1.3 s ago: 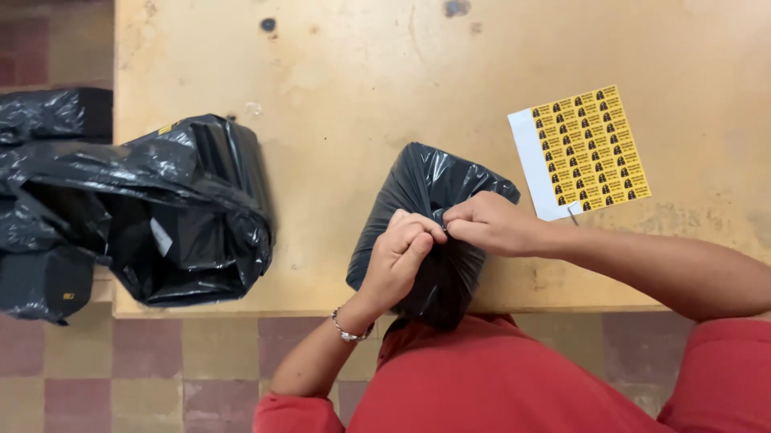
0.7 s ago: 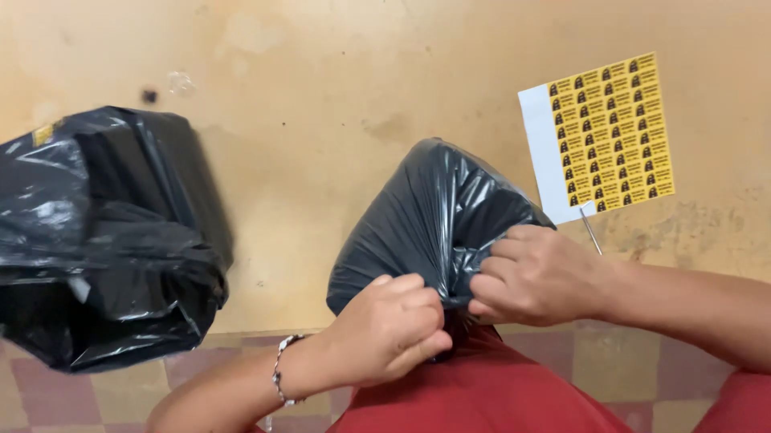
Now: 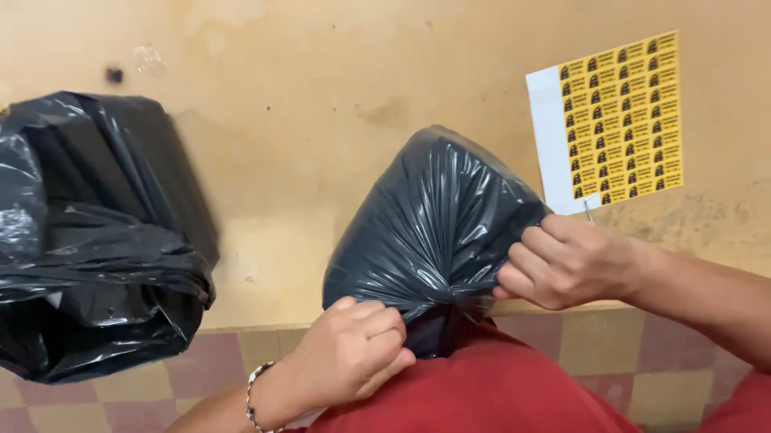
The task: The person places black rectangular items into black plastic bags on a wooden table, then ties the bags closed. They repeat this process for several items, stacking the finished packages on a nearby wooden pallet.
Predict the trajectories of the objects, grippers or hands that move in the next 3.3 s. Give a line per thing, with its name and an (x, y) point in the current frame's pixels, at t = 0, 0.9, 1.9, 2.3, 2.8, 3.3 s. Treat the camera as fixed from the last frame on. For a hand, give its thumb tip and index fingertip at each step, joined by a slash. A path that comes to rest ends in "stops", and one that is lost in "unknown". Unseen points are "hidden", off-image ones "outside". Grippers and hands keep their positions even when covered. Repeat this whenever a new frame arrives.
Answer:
black plastic-wrapped package: (431, 241) (438, 272) (440, 264) (432, 247) (427, 273) (430, 257)
left hand: (416, 351)/(383, 351) (466, 353)/(447, 346) (443, 279)/(460, 276) (415, 252)/(423, 239) (430, 277)/(412, 271) (430, 200)/(415, 213)
right hand: (490, 297)/(538, 274) (463, 236)/(448, 243) (442, 260)/(440, 263) (422, 270)/(427, 275) (435, 272)/(435, 277) (445, 288)/(454, 299)

